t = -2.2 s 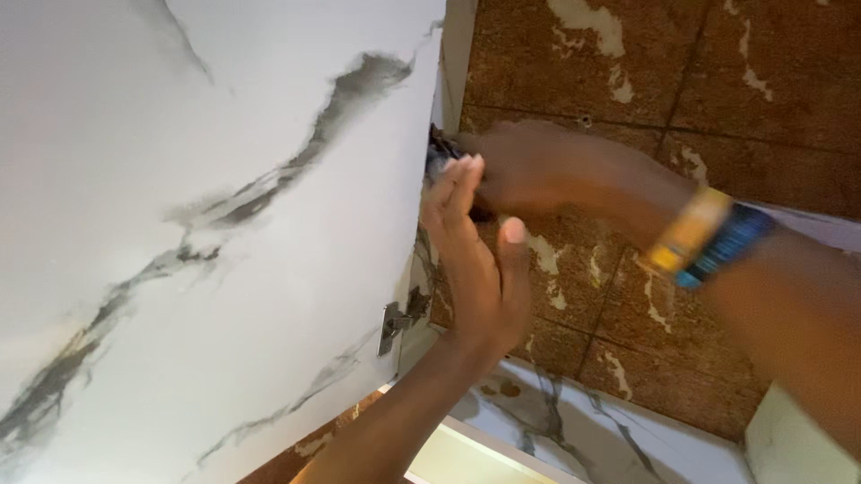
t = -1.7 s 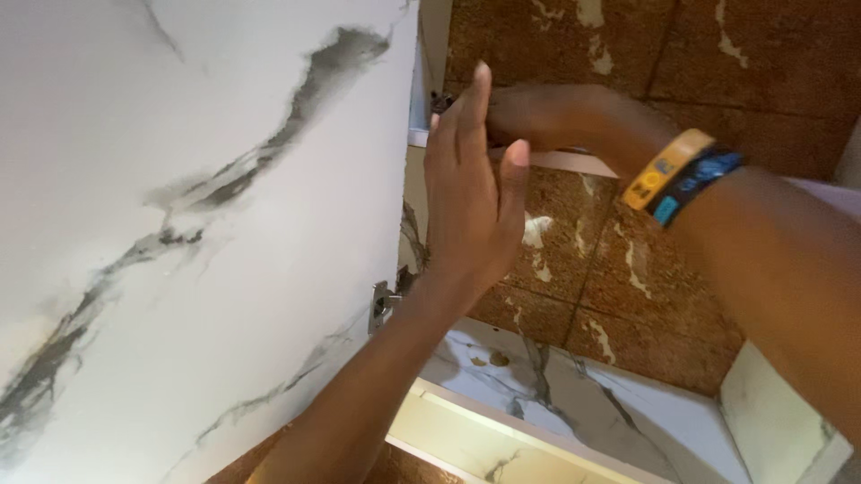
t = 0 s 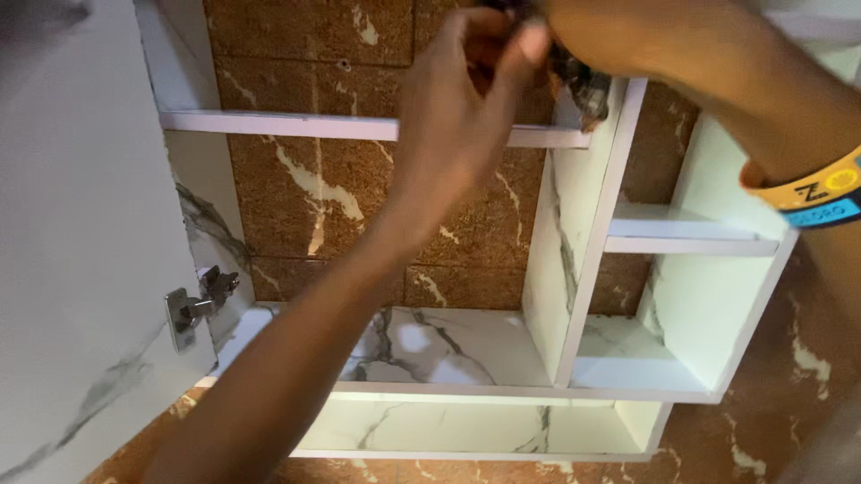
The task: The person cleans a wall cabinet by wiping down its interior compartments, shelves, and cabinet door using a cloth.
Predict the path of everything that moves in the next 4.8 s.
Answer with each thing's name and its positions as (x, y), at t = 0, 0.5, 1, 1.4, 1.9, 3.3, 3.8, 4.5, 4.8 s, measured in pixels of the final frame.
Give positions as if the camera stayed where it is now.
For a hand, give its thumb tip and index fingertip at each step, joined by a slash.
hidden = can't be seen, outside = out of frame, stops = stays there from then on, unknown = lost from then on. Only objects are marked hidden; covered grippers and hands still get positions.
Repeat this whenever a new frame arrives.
dark plaid cloth: (572, 74) (593, 74) (612, 81) (586, 34) outside outside outside outside outside
left hand: (526, 46)/(498, 48) (604, 44)/(596, 78) outside/(675, 29) outside outside outside outside outside outside
right hand: (539, 14)/(532, 24) outside outside outside outside outside outside outside outside

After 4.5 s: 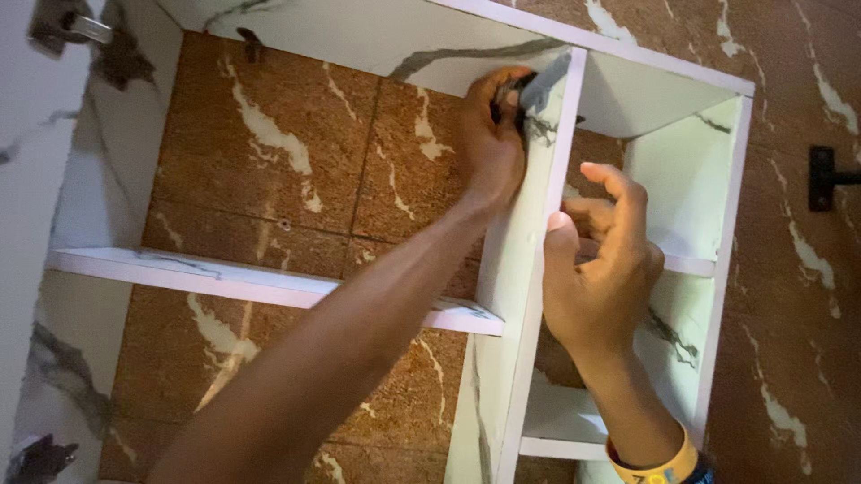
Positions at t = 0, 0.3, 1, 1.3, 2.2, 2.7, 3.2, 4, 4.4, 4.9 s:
dark plaid cloth: (513, 100) (526, 91) (581, 46) (584, 39) (561, 70) (591, 58) (569, 109) (417, 244) (328, 216) (436, 82)
left hand: (511, 91)/(509, 78) (526, 75)/(534, 56) (566, 25)/(573, 11) (570, 47)/(573, 9) (565, 89)/(564, 61) (585, 58)/(593, 28) (586, 113)/(566, 97) (439, 171)/(452, 204) (360, 129)/(344, 161) (314, 197)/(302, 197)
right hand: (566, 213)/(591, 170) (573, 216)/(601, 166) (590, 218)/(623, 162) (580, 222)/(612, 164) (587, 224)/(613, 172) (584, 228)/(609, 174) (579, 227)/(606, 177) (455, 239)/(485, 208) (370, 176)/(360, 195) (447, 4)/(460, 23)

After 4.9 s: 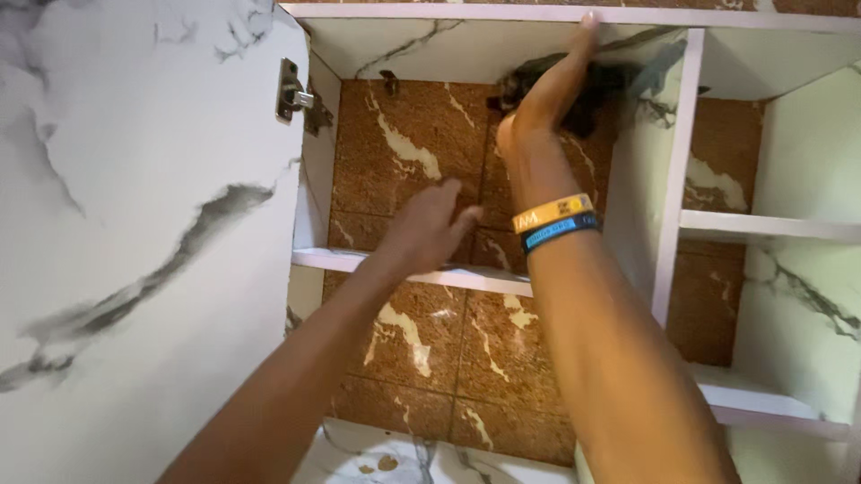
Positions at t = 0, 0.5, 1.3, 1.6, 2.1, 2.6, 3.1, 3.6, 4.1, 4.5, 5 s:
dark plaid cloth: (572, 91) (597, 86) (367, 50) (384, 62) (418, 78) (391, 81) (342, 75) (322, 55) (337, 75) (332, 134) (316, 166)
left hand: (478, 209)/(466, 209) (479, 232)/(478, 227) (454, 225)/(439, 222) (451, 231)/(439, 229) (393, 217)/(389, 210) (387, 217)/(383, 228) (391, 230)/(380, 220) (368, 221)/(360, 206) (343, 189)/(318, 158) (349, 181)/(344, 173) (357, 215)/(351, 231)
right hand: (584, 27)/(591, 30) outside/(598, 27) outside/(425, 5) (415, 11)/(427, 16) (433, 49)/(443, 43) (402, 56)/(400, 60) (343, 59)/(346, 61) (312, 58)/(316, 70) (346, 88)/(350, 90) (351, 139)/(348, 118) (326, 174)/(321, 170)

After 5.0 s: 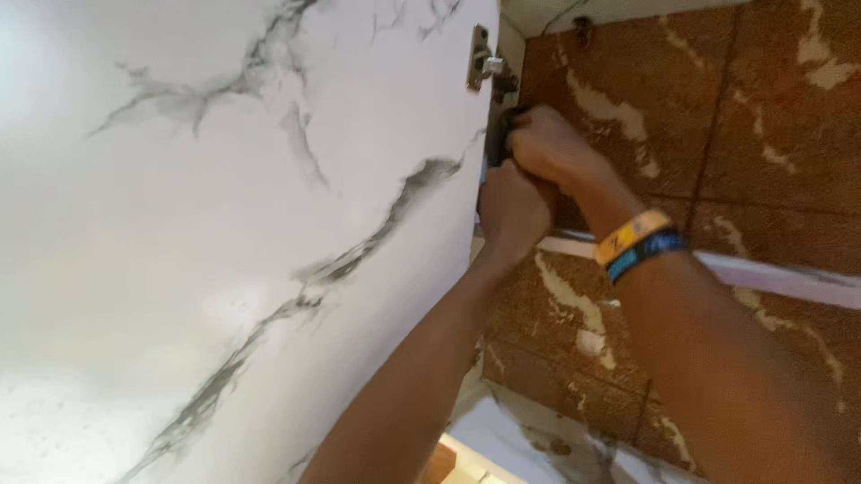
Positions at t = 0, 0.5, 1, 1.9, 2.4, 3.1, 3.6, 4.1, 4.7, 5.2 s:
dark plaid cloth: (503, 132) (488, 193) (493, 202) (518, 231) (446, 134) (317, 64) (72, 104) outside outside outside
left hand: (542, 181)/(534, 198) (544, 242)/(548, 233) (541, 242)/(545, 237) (485, 210)/(451, 169) (285, 109)/outside outside outside outside outside outside
right hand: (514, 140)/(506, 135) (481, 185)/(495, 183) (515, 205)/(505, 205) (525, 175)/(531, 157) (412, 148)/(489, 89) (288, 113)/(351, 33) (141, 195)/(122, 38) outside outside outside

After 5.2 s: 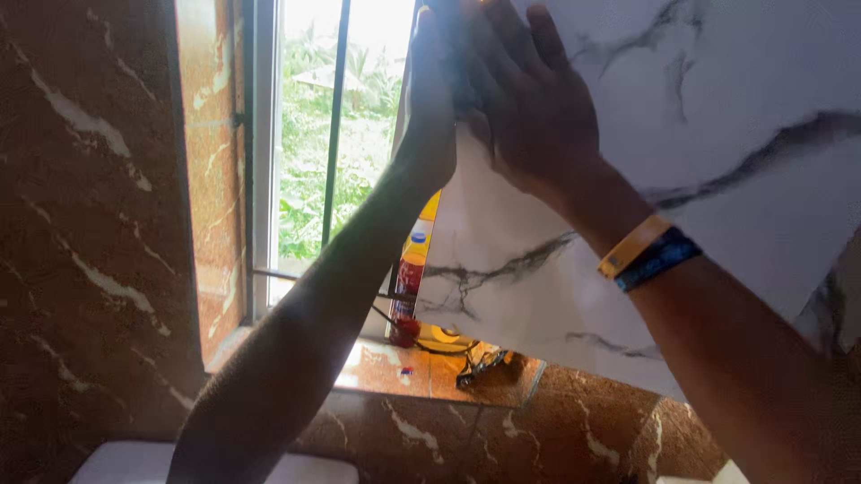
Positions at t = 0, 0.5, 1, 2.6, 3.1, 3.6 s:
dark plaid cloth: (464, 70) (437, 266) (447, 367) (587, 224) (541, 329) (697, 229)
left hand: (434, 46)/(457, 28) (461, 94)/(475, 81) (478, 100)/(470, 84) unknown
right hand: (472, 114)/(459, 43) (429, 318)/(447, 235) (471, 357)/(439, 338) (566, 265)/(572, 205) (544, 360)/(512, 335) (652, 271)/(689, 266)

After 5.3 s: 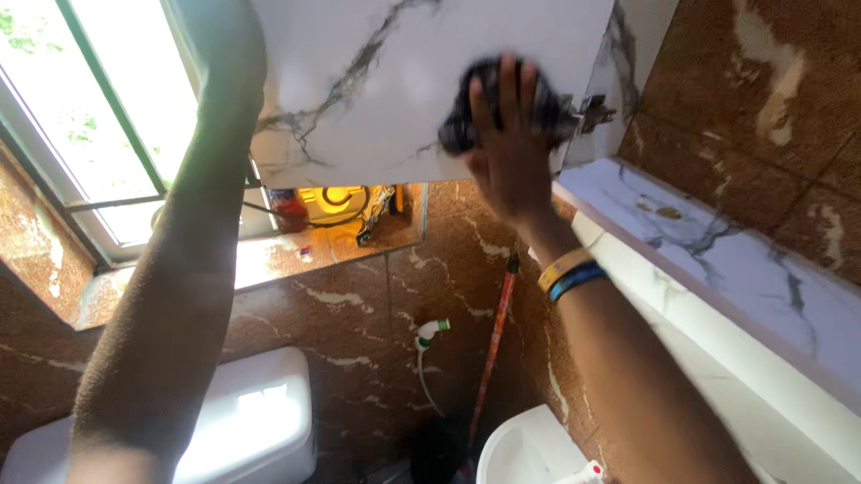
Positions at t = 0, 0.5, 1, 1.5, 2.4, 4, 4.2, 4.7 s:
dark plaid cloth: (498, 108) (496, 186) (533, 124) (577, 48) (464, 167) outside (260, 112) (437, 146)
left hand: outside outside outside outside outside outside (81, 20)/outside (440, 101)/(429, 46)
right hand: (464, 153)/(473, 82) (503, 191)/(506, 161) outside (571, 78)/(593, 20) (454, 190)/(479, 150) outside (259, 164)/(254, 152) (437, 109)/(431, 110)

